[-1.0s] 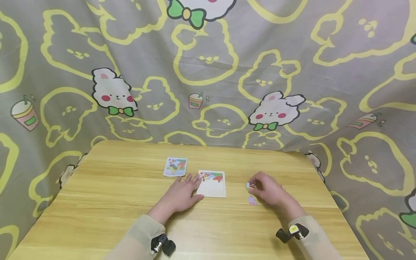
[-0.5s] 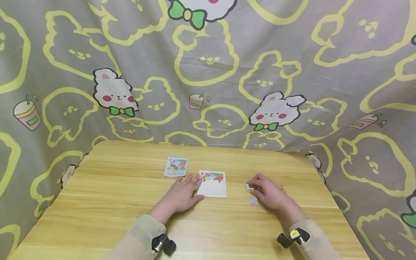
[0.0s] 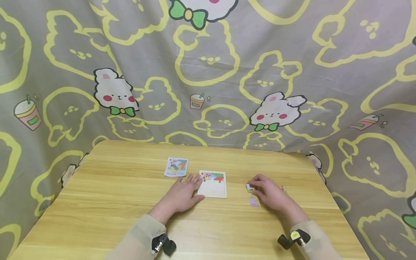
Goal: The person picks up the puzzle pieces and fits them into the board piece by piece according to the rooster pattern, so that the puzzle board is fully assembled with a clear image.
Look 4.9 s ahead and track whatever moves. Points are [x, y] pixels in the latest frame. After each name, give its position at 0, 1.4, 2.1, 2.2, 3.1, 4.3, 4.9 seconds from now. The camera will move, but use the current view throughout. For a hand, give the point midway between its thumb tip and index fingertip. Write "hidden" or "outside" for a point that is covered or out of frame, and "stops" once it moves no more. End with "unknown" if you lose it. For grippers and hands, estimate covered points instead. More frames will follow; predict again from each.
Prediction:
yellow and purple puzzle piece: [250, 187] [240, 185] [223, 185] [221, 185] [208, 185] [205, 184] [204, 183]
right hand: [251, 188] [241, 187] [223, 185] [221, 185] [209, 185] [204, 184] [204, 184]

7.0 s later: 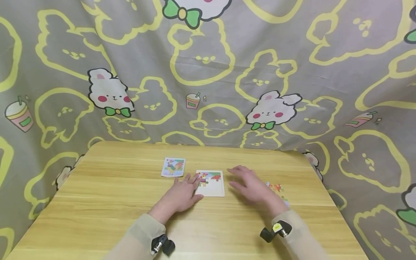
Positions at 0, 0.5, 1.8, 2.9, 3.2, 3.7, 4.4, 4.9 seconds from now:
green and blue puzzle piece: [268, 186] hidden [268, 184] [264, 183] [262, 182] [254, 182] [240, 182] [227, 181]
right hand: [229, 178] [248, 179] [267, 186] [266, 184] [264, 182] [255, 181] [240, 181] [227, 180]

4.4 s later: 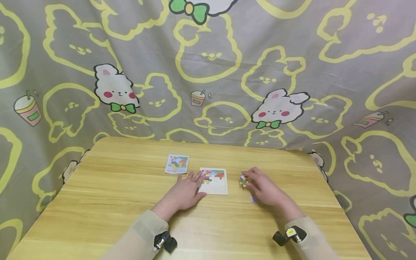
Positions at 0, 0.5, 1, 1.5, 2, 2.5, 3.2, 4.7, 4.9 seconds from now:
green and blue puzzle piece: [244, 181] [231, 180] [223, 180] [215, 179] stops
right hand: [244, 179] [231, 179] [223, 179] [216, 180] [213, 179] [212, 180] [212, 180] [234, 181] [245, 183]

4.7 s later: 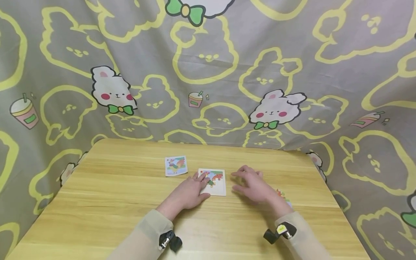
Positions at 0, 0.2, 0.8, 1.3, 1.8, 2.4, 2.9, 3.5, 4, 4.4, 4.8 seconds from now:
orange-red puzzle piece: [280, 194] [280, 194] [280, 194] [280, 194] [278, 193] [272, 191] [267, 188] [261, 186] [254, 181] [246, 180] [238, 180]
right hand: [232, 182] [244, 184] [265, 188] [277, 190] [277, 194] [274, 193] [269, 188] [261, 188] [254, 184] [246, 183] [238, 183]

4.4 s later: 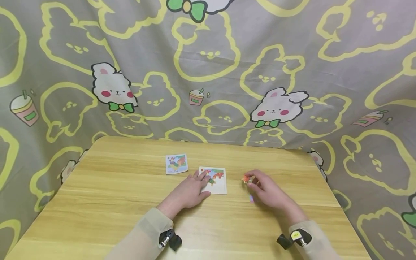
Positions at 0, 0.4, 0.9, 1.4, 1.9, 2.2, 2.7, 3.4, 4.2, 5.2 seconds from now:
orange-red puzzle piece: [247, 179] [239, 179] [232, 179] [224, 178] [219, 178] stops
right hand: [247, 182] [238, 181] [231, 181] [224, 180] [219, 180] stops

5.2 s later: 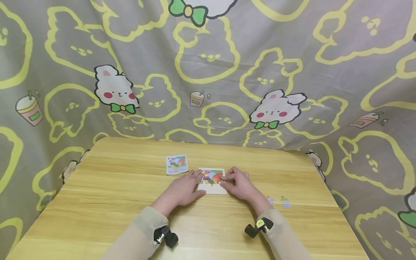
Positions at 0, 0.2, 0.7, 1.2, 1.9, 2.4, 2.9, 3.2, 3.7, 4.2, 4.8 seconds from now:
lilac and pink puzzle piece: hidden hidden hidden hidden [252, 198] [252, 198] [252, 198] [253, 199] [247, 191] [230, 188] [216, 187]
right hand: [220, 182] [220, 182] [222, 180] [234, 183] [251, 194] [252, 200] [252, 199] [252, 199] [246, 192] [229, 188] [214, 185]

